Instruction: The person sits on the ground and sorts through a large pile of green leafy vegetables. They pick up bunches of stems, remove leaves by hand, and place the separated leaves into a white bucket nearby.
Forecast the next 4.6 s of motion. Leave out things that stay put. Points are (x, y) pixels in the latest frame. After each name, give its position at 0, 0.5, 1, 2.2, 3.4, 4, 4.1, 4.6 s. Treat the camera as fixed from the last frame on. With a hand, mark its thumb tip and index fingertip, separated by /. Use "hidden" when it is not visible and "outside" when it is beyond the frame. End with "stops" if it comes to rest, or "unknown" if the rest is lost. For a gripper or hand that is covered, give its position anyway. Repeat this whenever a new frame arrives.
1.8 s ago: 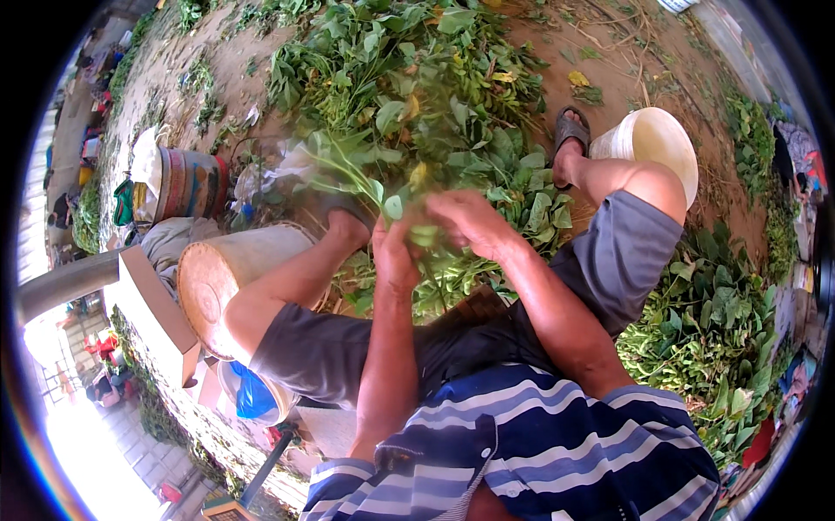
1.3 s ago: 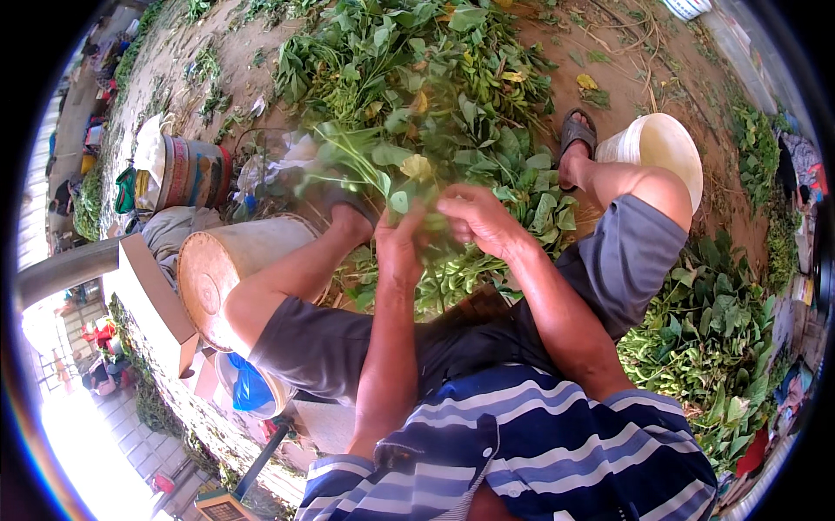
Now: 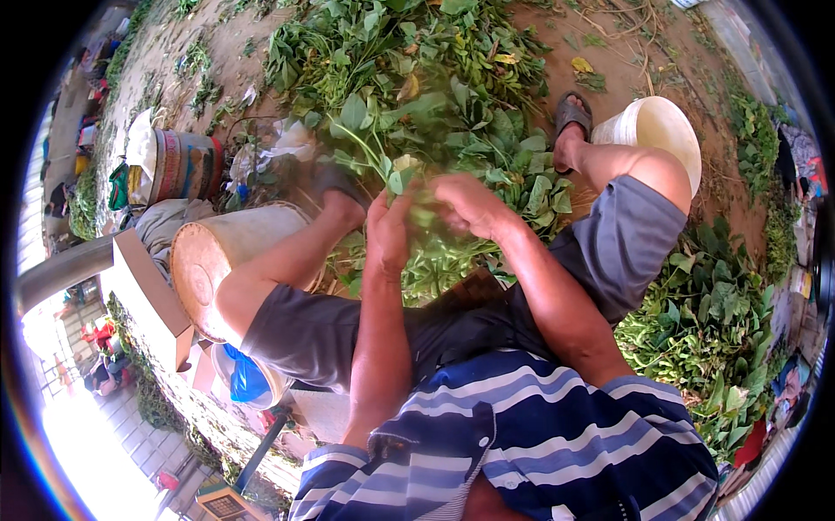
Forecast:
leafy soybean stalk: (395, 180) (367, 181) (371, 162) (369, 182) (368, 168) (373, 173) (385, 171) (395, 184)
left hand: (408, 189)/(417, 184) (355, 184)/(367, 196) (397, 179)/(392, 157) (390, 183)/(396, 172) (404, 186)/(404, 174) (405, 194)/(404, 182) (409, 199)/(410, 194) (420, 212)/(420, 202)
right hand: (433, 195)/(430, 205) (726, 133)/(713, 120) (688, 136)/(684, 131) (414, 189)/(414, 182) (420, 182)/(410, 173) (425, 192)/(424, 195) (431, 194)/(432, 201) (436, 205)/(421, 205)

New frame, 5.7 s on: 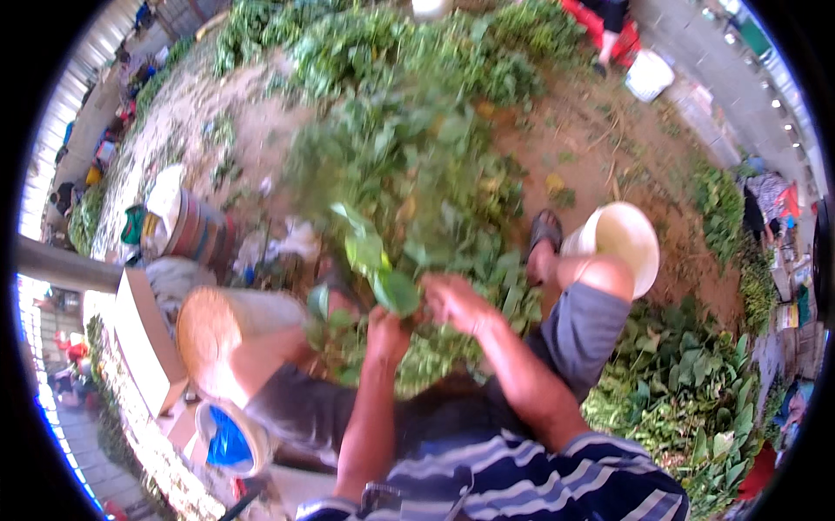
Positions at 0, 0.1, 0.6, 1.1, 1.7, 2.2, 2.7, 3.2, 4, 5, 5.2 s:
leafy soybean stalk: (385, 284) (382, 280) (384, 286) (379, 286) (379, 284) (345, 298) (396, 280) (431, 262) (391, 323) (425, 326) (425, 326)
leafy soybean stalk with pod clusters: hidden hidden hidden hidden hidden hidden hidden hidden (355, 203) (381, 194) (386, 159)
left hand: (401, 302)/(408, 297) (398, 296)/(403, 290) (409, 305)/(409, 297) (403, 299)/(408, 295) (404, 302)/(407, 297) (372, 308)/(370, 307) (401, 317)/(390, 296) (411, 261)/(411, 246) (338, 234)/(331, 228) (387, 220)/(385, 222) (349, 220)/(354, 219)
right hand: (424, 281)/(430, 298) (425, 279)/(426, 292) (420, 300)/(417, 303) (417, 299)/(410, 303) (412, 295)/(418, 308) (461, 251)/(453, 246) (642, 229)/(639, 222) (583, 269)/(594, 228) (420, 329)/(417, 320) (408, 245)/(412, 244) (421, 179)/(420, 192)

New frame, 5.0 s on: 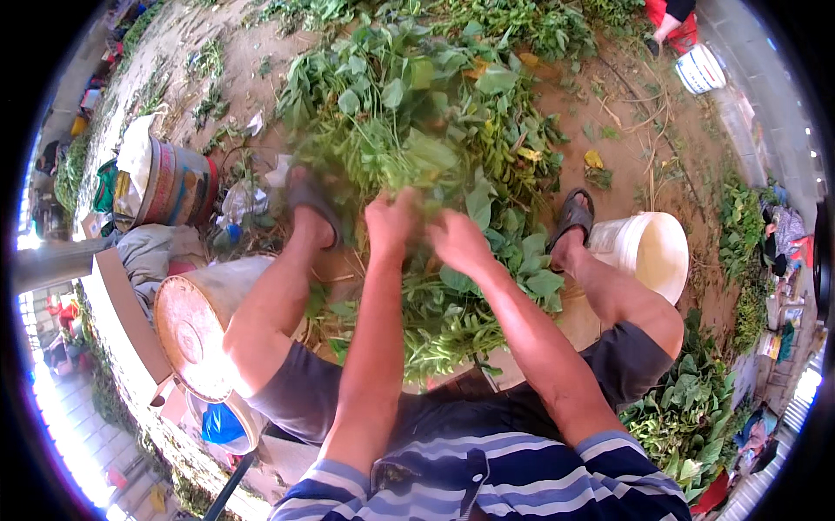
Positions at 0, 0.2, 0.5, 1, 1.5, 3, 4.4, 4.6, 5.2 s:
leafy soybean stalk with pod clusters: (402, 156) (424, 127) (415, 61) (423, 221) (378, 286) (431, 268) (425, 262) (417, 258) (429, 271)
left hand: (407, 191)/(403, 190) (360, 194)/(365, 189) (405, 228)/(413, 224) (444, 315)/(460, 303) (423, 297)/(431, 290) (451, 303)/(453, 305) (427, 293)/(437, 287) (414, 288)/(429, 282) (433, 296)/(440, 293)
right hand: (432, 227)/(434, 222) (474, 165)/(468, 181) (517, 141)/(509, 158) (500, 254)/(485, 275) (448, 335)/(446, 327) (465, 304)/(462, 310) (451, 312)/(447, 313) (446, 310)/(440, 315) (452, 306)/(454, 312)

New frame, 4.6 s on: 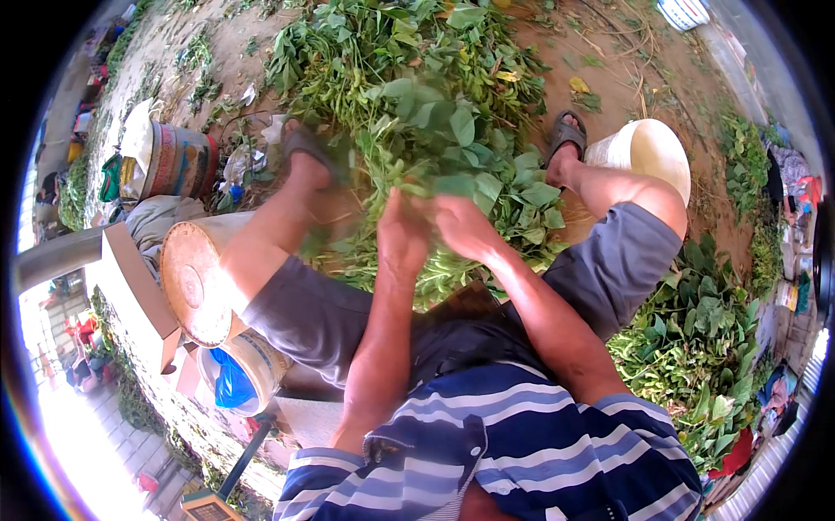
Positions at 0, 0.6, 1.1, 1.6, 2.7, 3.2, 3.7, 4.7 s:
leafy soybean stalk with pod clusters: (402, 163) (412, 168) (422, 171) (417, 173) (434, 178) (421, 175) stops
left hand: (400, 189)/(414, 182) (419, 193)/(427, 191) (437, 207)/(433, 199) (422, 196)/(429, 188) (434, 204)/(440, 209) (431, 202)/(427, 195) (441, 207)/(436, 204) (438, 207)/(437, 199)
right hand: (438, 216)/(433, 223) (438, 200)/(441, 207) (451, 193)/(441, 193) (441, 208)/(431, 199) (449, 184)/(444, 192) (452, 190)/(436, 188) (457, 194)/(462, 199) (450, 200)/(440, 191)

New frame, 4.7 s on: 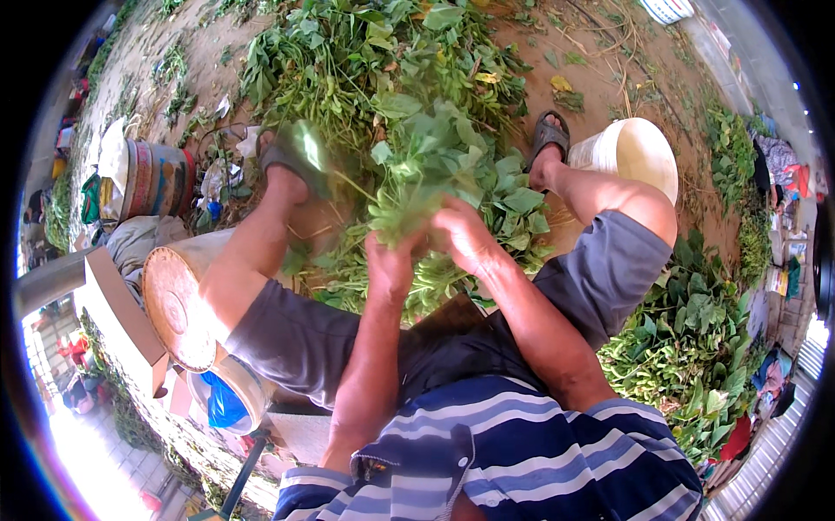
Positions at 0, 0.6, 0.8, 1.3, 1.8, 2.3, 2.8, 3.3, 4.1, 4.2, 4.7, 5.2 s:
leafy soybean stalk with pod clusters: (404, 189) (396, 204) (388, 197) (391, 196) (392, 197) (396, 197) (378, 200) (389, 198) stops
left hand: (418, 222)/(417, 213) (404, 221)/(413, 214) (391, 214)/(404, 211) (403, 220)/(408, 213) (415, 226)/(410, 211) (421, 230)/(414, 217) (384, 221)/(396, 228) (402, 220)/(403, 225) (408, 226)/(402, 212) (414, 229)/(406, 213) (418, 225)/(412, 213) (415, 222)/(412, 213)
right hand: (430, 216)/(419, 206) (422, 222)/(424, 232) (425, 229)/(422, 236) (432, 197)/(429, 207) (427, 211)/(414, 220) (432, 223)/(422, 229) (429, 211)/(428, 233) (433, 192)/(431, 207) (425, 211)/(425, 219) (427, 205)/(426, 216) (429, 212)/(428, 221) (429, 219)/(427, 225)

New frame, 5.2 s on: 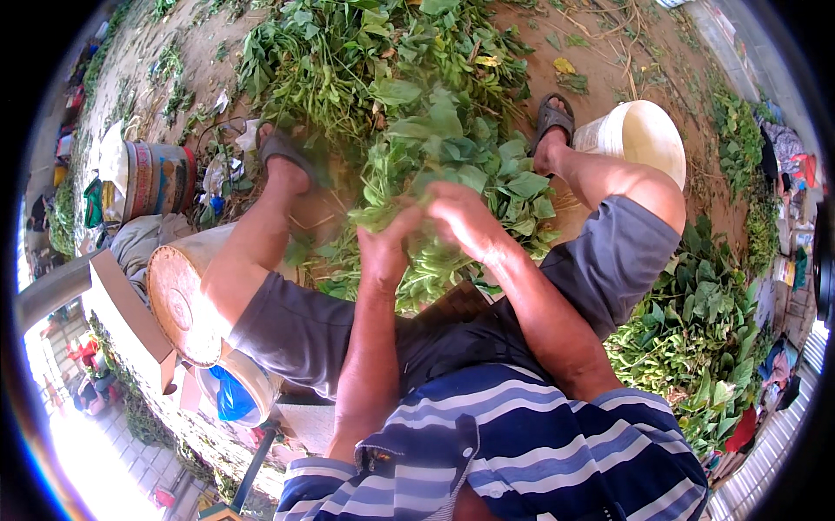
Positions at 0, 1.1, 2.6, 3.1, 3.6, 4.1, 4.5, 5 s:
left hand: (415, 209)/(413, 201) (407, 208)/(408, 209) (427, 221)/(421, 206) (427, 224)/(422, 209) (426, 223)/(422, 211) (413, 217)/(419, 213) (423, 216)/(418, 202) (421, 220)/(418, 210)
right hand: (430, 206)/(429, 212) (415, 206)/(425, 223) (432, 202)/(431, 206) (432, 208)/(430, 214) (433, 214)/(433, 220) (414, 218)/(420, 229) (427, 216)/(421, 222) (430, 206)/(433, 213)

